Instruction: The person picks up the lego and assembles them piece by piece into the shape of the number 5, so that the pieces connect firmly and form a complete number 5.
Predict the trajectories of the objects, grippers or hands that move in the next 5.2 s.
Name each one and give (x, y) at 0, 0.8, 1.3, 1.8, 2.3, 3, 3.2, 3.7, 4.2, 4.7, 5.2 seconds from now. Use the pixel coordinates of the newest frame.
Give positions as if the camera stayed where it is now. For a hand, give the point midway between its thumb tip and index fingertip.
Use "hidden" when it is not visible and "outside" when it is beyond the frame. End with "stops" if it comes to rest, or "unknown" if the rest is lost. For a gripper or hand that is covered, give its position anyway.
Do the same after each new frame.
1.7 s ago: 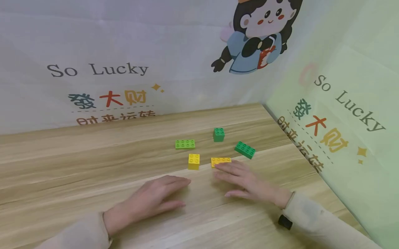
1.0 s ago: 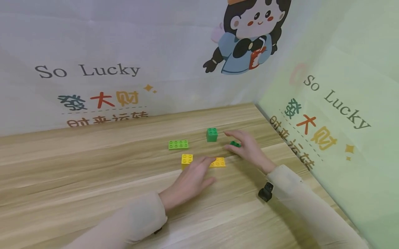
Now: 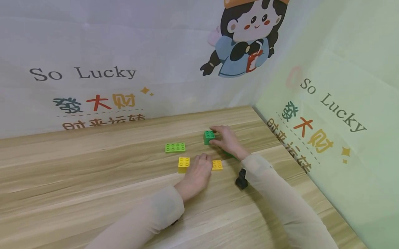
flat yellow 2x4 lego plate: (214, 165) (215, 171) (209, 181) (198, 189) (193, 190) stops
green 2x2 lego brick: (209, 138) (214, 140) (218, 162) (208, 179) (203, 182) (201, 185) stops
left hand: (203, 162) (203, 165) (197, 175) (189, 187) (186, 187) (185, 188) (186, 188) (186, 188) (185, 188) (184, 189) (181, 189)
right hand: (205, 134) (209, 138) (214, 158) (205, 174) (199, 179) (197, 183) stops

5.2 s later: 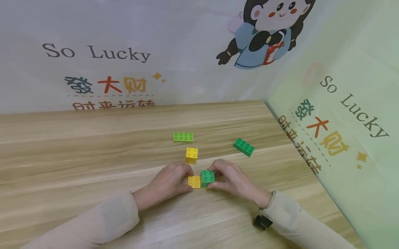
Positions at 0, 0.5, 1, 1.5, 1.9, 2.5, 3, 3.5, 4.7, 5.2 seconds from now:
dark green 2x4 lego brick: (244, 147) (244, 147) (244, 147) (244, 147) (226, 150) (209, 165) (206, 167) (205, 168) (202, 173) (201, 174)
right hand: (203, 177) (207, 169) (241, 144) (239, 148) (224, 154) (209, 168) (207, 168) (206, 169) (203, 171) (203, 172)

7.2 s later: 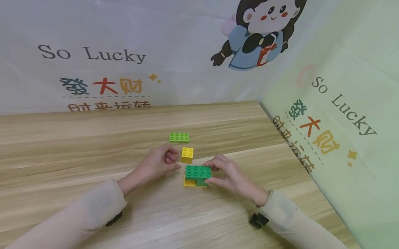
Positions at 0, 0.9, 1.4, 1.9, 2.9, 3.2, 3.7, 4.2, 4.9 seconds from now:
yellow 2x2 lego brick: (187, 155) (188, 154) (186, 154) (185, 153) (194, 162) (195, 163) (194, 164) stops
left hand: (176, 158) (183, 152) (182, 152) (181, 151) (189, 160) (190, 161) (190, 162) stops

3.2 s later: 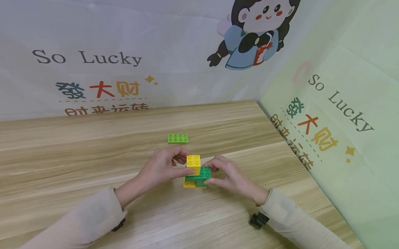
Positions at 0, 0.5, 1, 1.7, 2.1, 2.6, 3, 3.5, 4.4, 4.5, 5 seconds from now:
right hand: (199, 173) (199, 173) (199, 173) (199, 173) (199, 173) (199, 173) (199, 173) (199, 173) (199, 172) (199, 172) (202, 161)

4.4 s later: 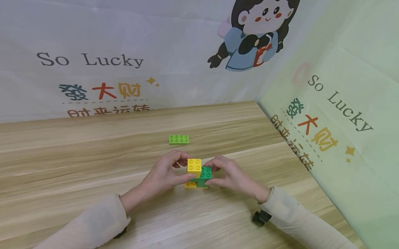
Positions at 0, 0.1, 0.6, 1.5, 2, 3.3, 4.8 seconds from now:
lime green 2x4 lego plate: (179, 139) (179, 139) (179, 139) (179, 139) (179, 139) (181, 140) (215, 155)
right hand: (200, 173) (200, 173) (203, 161) (189, 139) (178, 139) (177, 138) (210, 156)

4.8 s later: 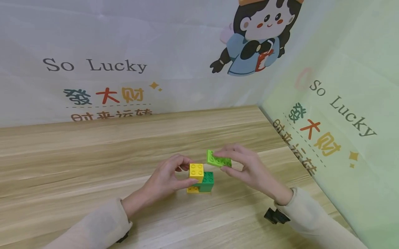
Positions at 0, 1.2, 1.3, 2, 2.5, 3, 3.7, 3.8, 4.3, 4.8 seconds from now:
lime green 2x4 lego plate: (218, 160) (206, 169) stops
right hand: (212, 160) (203, 171) (202, 171) (200, 170) stops

